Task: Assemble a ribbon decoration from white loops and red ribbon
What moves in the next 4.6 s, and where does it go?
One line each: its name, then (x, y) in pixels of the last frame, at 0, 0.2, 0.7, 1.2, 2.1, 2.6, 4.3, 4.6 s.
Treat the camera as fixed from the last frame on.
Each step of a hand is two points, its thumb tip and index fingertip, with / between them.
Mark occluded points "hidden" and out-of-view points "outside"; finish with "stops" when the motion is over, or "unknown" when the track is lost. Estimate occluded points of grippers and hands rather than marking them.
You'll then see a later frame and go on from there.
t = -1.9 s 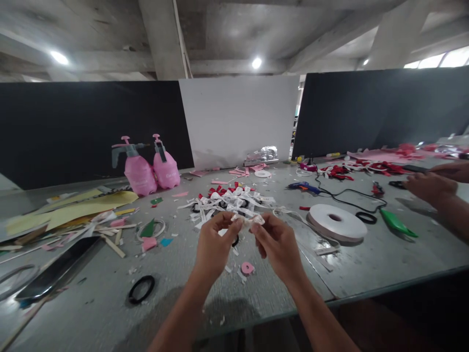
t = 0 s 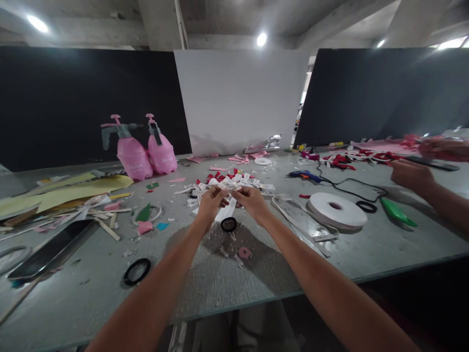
blue hot glue gun: (304, 176) (304, 176) (304, 176) (304, 176) (304, 176) (304, 176) (304, 176) (290, 153)
left hand: (229, 189)/(226, 193) (230, 190)/(228, 195) (235, 193)/(231, 200) (232, 192)/(230, 198) (225, 185)/(223, 186) (227, 187)/(224, 196) (224, 183)/(225, 189) (221, 183)/(222, 188)
right hand: (230, 192)/(235, 199) (230, 195)/(232, 200) (236, 189)/(237, 194) (238, 187)/(242, 194) (230, 195)/(236, 201) (232, 192)/(237, 200) (299, 175)/(308, 172) (286, 160)/(294, 158)

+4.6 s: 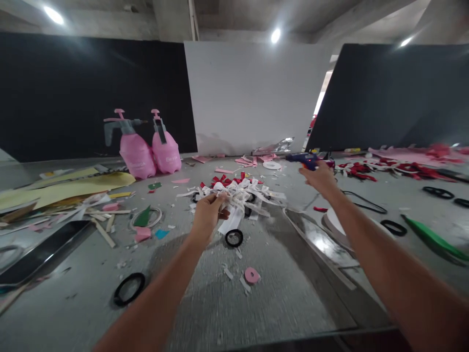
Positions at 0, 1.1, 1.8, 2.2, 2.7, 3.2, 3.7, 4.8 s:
blue hot glue gun: (306, 159) (256, 191) (256, 190) (255, 189) (264, 186) (278, 176) (260, 187) (297, 181)
right hand: (301, 168)/(311, 165) (259, 203)/(262, 203) (261, 202)/(262, 200) (261, 202)/(262, 198) (262, 199)/(270, 189) (276, 191)/(283, 182) (262, 200)/(269, 188) (298, 189)/(307, 181)

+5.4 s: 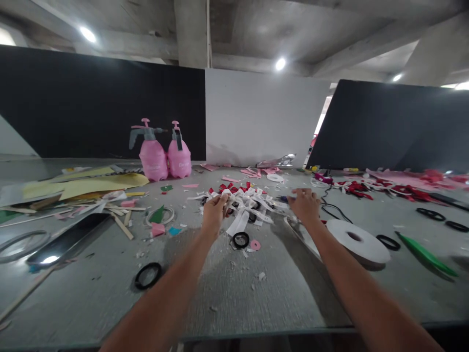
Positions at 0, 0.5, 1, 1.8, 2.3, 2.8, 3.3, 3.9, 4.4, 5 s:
white ribbon bow: (226, 198) (192, 163) (184, 177) (232, 203) (236, 204) (238, 204) (241, 205) (243, 204) (241, 205) (235, 207)
black elastic hair tie: (148, 276) (148, 276) (148, 276) (240, 212) (240, 211) (242, 212) stops
left hand: (229, 194)/(230, 198) (182, 160)/(184, 161) (173, 171)/(175, 172) (232, 197)/(232, 200) (237, 200)/(236, 201) (239, 202)/(238, 201) (243, 209)/(237, 199) (244, 212)/(235, 199) (243, 213)/(237, 199) (233, 209)/(230, 199)
right hand: (290, 198)/(294, 194) (205, 244)/(206, 245) (154, 272)/(162, 265) (244, 205)/(242, 204) (244, 206)/(241, 205) (244, 206)/(247, 208) (244, 209)/(245, 195) (248, 212)/(245, 196) (245, 214)/(243, 196) (235, 213)/(235, 209)

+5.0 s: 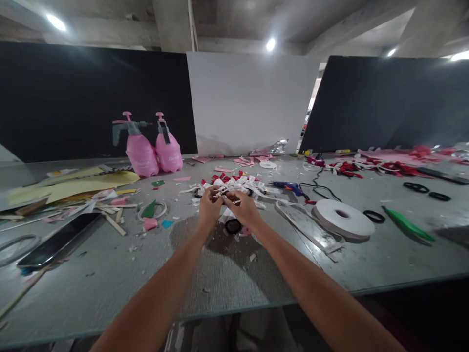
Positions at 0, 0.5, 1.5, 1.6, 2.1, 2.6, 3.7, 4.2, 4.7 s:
black elastic hair tie: (232, 202) (233, 200) (230, 207) (230, 207) (231, 208) (227, 207) (218, 198) hidden hidden
long white ribbon strip: (302, 228) (302, 228) (302, 228) (302, 228) (302, 228) (302, 228) (282, 208) (276, 200) (245, 198)
left hand: (223, 197)/(219, 188) (223, 193)/(220, 187) (226, 194)/(226, 197) (225, 193)/(226, 198) (225, 192)/(225, 195) (228, 198)/(223, 191) (209, 182)/(209, 185) (239, 200)/(240, 200) (232, 190)/(242, 202)
right hand: (225, 201)/(225, 197) (231, 194)/(233, 195) (228, 199)/(231, 199) (228, 199)/(231, 199) (228, 200)/(231, 195) (226, 200)/(230, 190) (284, 214)/(287, 216) (279, 201)/(279, 205) (240, 189)/(244, 194)

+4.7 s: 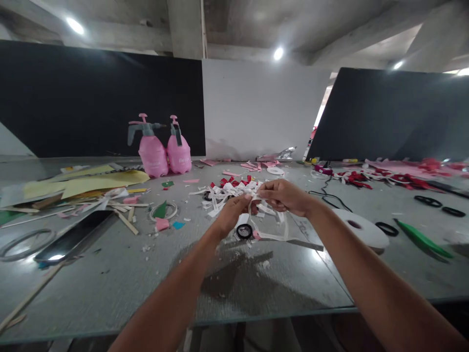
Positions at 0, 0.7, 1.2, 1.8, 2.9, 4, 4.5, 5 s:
long white ribbon strip: (264, 203) (277, 197) (266, 192) (264, 200) (252, 204) (260, 204) stops
left hand: (250, 195)/(257, 206) (266, 199)/(260, 204) (250, 193)/(253, 187) (254, 199)/(250, 198) (240, 201)/(241, 204) (251, 202)/(251, 204) (251, 206)/(254, 205) (255, 202)/(255, 204)
right hand: (258, 194)/(261, 199) (289, 189)/(280, 197) (262, 192)/(264, 200) (256, 196)/(257, 204) (248, 206)/(244, 208) (254, 203)/(251, 205) (255, 206)/(254, 211) (257, 203)/(252, 206)

